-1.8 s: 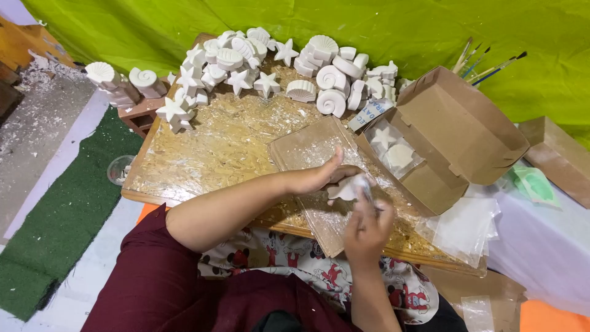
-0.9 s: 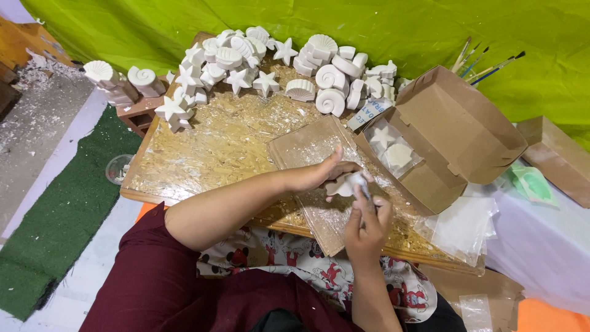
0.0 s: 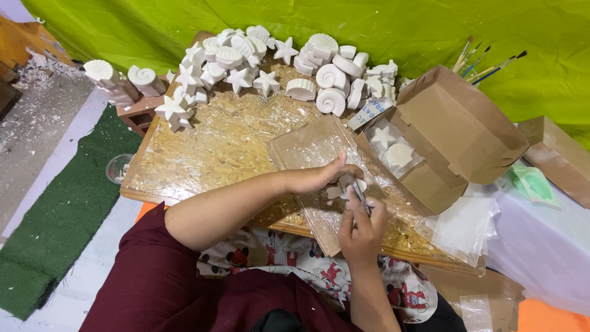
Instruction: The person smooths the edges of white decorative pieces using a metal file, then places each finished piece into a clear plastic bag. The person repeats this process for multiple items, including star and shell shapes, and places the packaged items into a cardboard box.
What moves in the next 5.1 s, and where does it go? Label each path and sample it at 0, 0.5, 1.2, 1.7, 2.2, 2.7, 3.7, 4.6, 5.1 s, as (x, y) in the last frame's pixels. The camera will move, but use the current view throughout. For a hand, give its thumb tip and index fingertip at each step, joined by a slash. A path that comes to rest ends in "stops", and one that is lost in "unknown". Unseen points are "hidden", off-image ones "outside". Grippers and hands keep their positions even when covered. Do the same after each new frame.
white shell-shaped plaster piece: (345, 189) (348, 184) (348, 182) (346, 181) (347, 176) (348, 175) (348, 171) (348, 173) (347, 182)
flat metal file: (360, 197) (345, 201) (348, 197) (359, 193) (347, 196) (354, 194) (356, 193) (346, 196) (364, 194)
left hand: (344, 145)/(363, 173) (334, 135)/(367, 178) (331, 136)/(363, 180) (330, 132)/(365, 176) (328, 129)/(366, 170) (325, 129)/(368, 171) (324, 128)/(370, 164) (325, 128)/(369, 165) (335, 137)/(368, 176)
right hand: (351, 205)/(348, 189) (340, 212)/(334, 197) (343, 209)/(340, 192) (354, 204)/(352, 186) (343, 209)/(339, 195) (351, 208)/(346, 193) (352, 206)/(347, 189) (342, 210)/(339, 195) (357, 206)/(354, 191)

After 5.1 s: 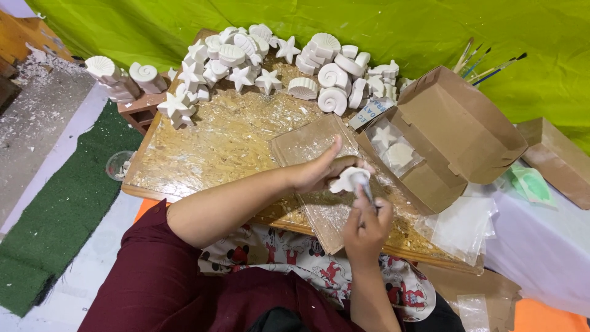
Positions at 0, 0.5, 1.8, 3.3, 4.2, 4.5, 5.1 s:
white shell-shaped plaster piece: (349, 180) (350, 176) (344, 163) (353, 171) (355, 171) (354, 178) (347, 161)
flat metal file: (366, 192) (344, 198) (380, 194) (352, 192) (353, 192) (367, 189) (370, 194)
left hand: (339, 135)/(371, 174) (340, 131)/(372, 173) (362, 176)/(362, 170) (339, 134)/(372, 163) (329, 133)/(373, 162) (339, 139)/(372, 169) (324, 123)/(367, 147)
right hand: (359, 205)/(356, 189) (339, 208)/(335, 196) (368, 205)/(377, 189) (345, 206)/(346, 190) (350, 206)/(347, 191) (359, 203)/(359, 185) (365, 211)/(369, 194)

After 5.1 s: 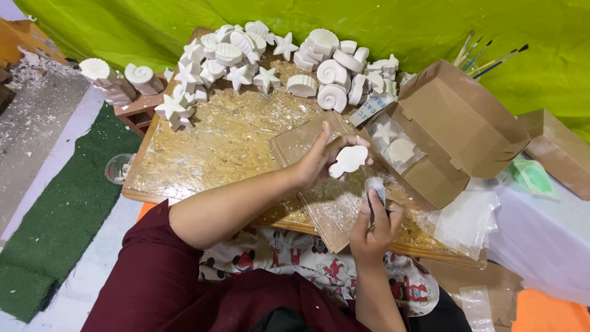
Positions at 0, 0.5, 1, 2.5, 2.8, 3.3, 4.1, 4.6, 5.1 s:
white shell-shaped plaster piece: (348, 160) (349, 166) (350, 168) (342, 187) (347, 181) (357, 176) (354, 194) (351, 188) (351, 188)
flat metal file: (374, 196) (371, 197) (398, 216) (375, 190) (375, 190) hidden hidden hidden hidden
clear plastic bag: hidden hidden hidden (387, 159) (379, 161) (367, 178) (367, 157) stops
left hand: (324, 123)/(368, 146) (330, 131)/(368, 153) (333, 133)/(370, 153) (352, 173)/(360, 183) (358, 173)/(367, 179) (352, 168)/(372, 158) (359, 172)/(373, 180) (361, 159)/(376, 177) (358, 163)/(373, 182)
right hand: (367, 210)/(371, 193) (367, 212)/(370, 197) (384, 222)/(398, 209) (384, 193)/(381, 189) (361, 201)/(368, 191) (405, 222)/(412, 188) (346, 206)/(369, 186) (357, 200)/(362, 184) (356, 202)/(361, 193)

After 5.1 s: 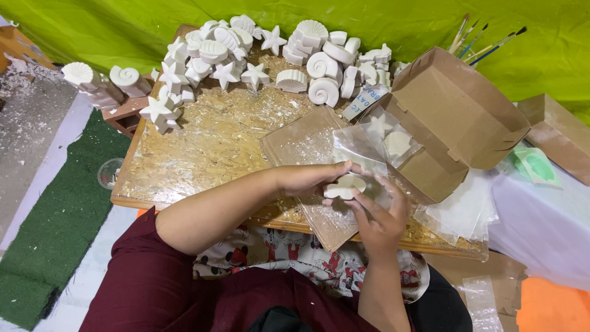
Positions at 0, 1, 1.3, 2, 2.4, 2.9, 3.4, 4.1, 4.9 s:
white shell-shaped plaster piece: (345, 187) (368, 184) (393, 187) (392, 186) (391, 186) (384, 185) (373, 188) (368, 188) (401, 176)
clear plastic bag: (359, 154) (359, 154) (359, 154) (358, 188) (357, 182) (347, 177) (338, 162) (332, 175) (329, 195)
left hand: (350, 162)/(367, 180) (347, 159)/(370, 164) (348, 165)/(351, 136) (334, 155)/(333, 147) (342, 148)/(338, 139) (335, 136)/(332, 132) (328, 120)/(319, 121) (340, 134)/(335, 131) (346, 165)/(343, 158)
right hand: (351, 201)/(355, 192) (360, 199)/(373, 181) (408, 200)/(411, 183) (411, 196)/(409, 184) (411, 196)/(410, 184) (405, 194)/(403, 182) (390, 192)/(387, 180) (381, 195)/(382, 182) (420, 189)/(422, 172)

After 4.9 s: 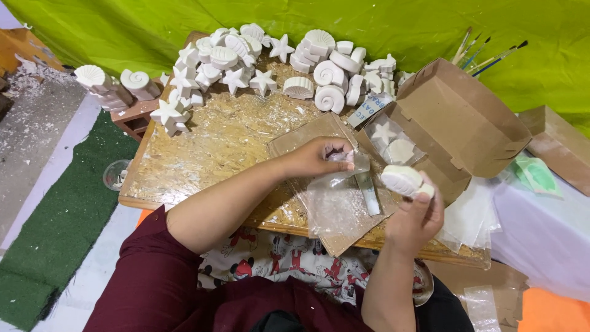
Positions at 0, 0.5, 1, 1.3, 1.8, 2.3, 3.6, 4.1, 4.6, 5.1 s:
white shell-shaped plaster piece: (406, 182) (387, 175) (386, 181) (386, 180) (352, 183) (362, 173) (355, 166) (347, 184) (342, 159) (348, 173)
clear plastic bag: (336, 198) (341, 208) (322, 213) (333, 212) (317, 215) (330, 205) (327, 208) (330, 223) (338, 200) (336, 204)
left hand: (352, 170)/(349, 163) (353, 189)/(350, 177) (357, 186)/(354, 177) (355, 189)/(355, 180) (359, 185)/(357, 176) (359, 181)/(357, 172) (358, 168)/(360, 161) (356, 174)/(359, 171) (345, 146)/(350, 147) (350, 158)/(348, 159)
right hand: (424, 195)/(427, 179) (405, 185)/(400, 170) (410, 190)/(402, 172) (405, 185)/(396, 172) (372, 174)/(370, 167) (382, 172)/(384, 170) (385, 174)/(397, 170) (382, 172)/(398, 168) (372, 174)/(381, 156) (373, 191)/(354, 169)

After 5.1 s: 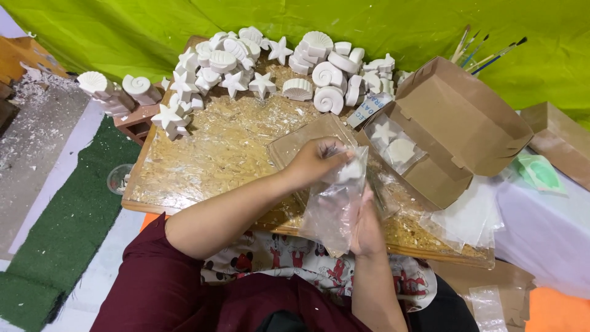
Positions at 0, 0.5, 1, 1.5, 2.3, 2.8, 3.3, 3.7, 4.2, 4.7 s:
white shell-shaped plaster piece: (348, 172) (326, 202) (322, 203) (381, 189) (371, 177) (364, 177) (365, 184) (365, 177) (355, 189) (359, 204)
clear plastic bag: (336, 203) (327, 201) (332, 180) (419, 184) (404, 191) (394, 193) (403, 188) (406, 165) (394, 179) (394, 171)
left hand: (349, 157)/(348, 158) (355, 158)/(353, 154) (352, 140)/(345, 126) (359, 178)/(357, 182) (358, 181)/(351, 178) (358, 172)/(360, 166) (357, 183)/(365, 173) (360, 184)/(354, 166) (362, 195)/(363, 180) (358, 186)/(356, 180)
right hand: (373, 190)/(354, 168) (343, 196)/(347, 181) (323, 208)/(334, 188) (389, 195)/(405, 188) (383, 193)/(394, 183) (376, 186)/(399, 183) (427, 209)/(437, 205) (386, 201)/(413, 185) (372, 200)/(385, 194) (390, 196)/(398, 195)

